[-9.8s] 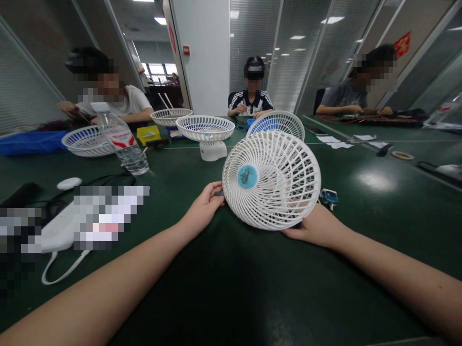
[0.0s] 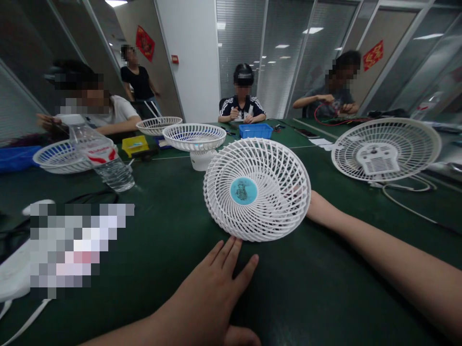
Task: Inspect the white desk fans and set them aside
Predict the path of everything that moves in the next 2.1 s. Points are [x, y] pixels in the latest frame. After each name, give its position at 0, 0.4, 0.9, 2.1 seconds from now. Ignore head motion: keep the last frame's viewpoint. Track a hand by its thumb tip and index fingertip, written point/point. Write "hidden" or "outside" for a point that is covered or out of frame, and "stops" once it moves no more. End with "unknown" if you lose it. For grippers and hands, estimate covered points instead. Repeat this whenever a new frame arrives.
left hand: outside/[259, 259] [256, 295]/[252, 280] [210, 202]/[212, 191] [212, 202]/[213, 189]
right hand: [289, 198]/[281, 191] [306, 185]/[303, 166] [306, 195]/[302, 170] [319, 176]/[328, 164]

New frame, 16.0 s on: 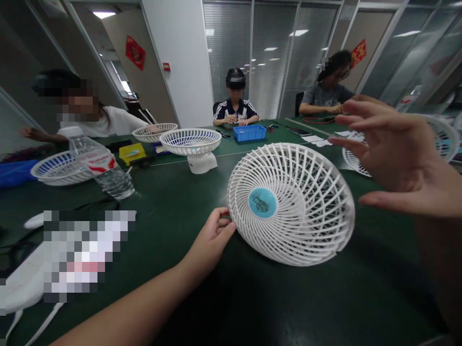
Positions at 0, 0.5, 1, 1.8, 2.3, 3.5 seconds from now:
left hand: [239, 221]/[235, 212] [237, 217]/[238, 221] [240, 218]/[238, 224] [238, 218]/[239, 221] [235, 218]/[238, 218] [250, 262]/[274, 247]
right hand: [351, 204]/[360, 130] [323, 188]/[303, 146] [335, 188]/[304, 151] [327, 179]/[305, 147] [323, 194]/[306, 153] unknown

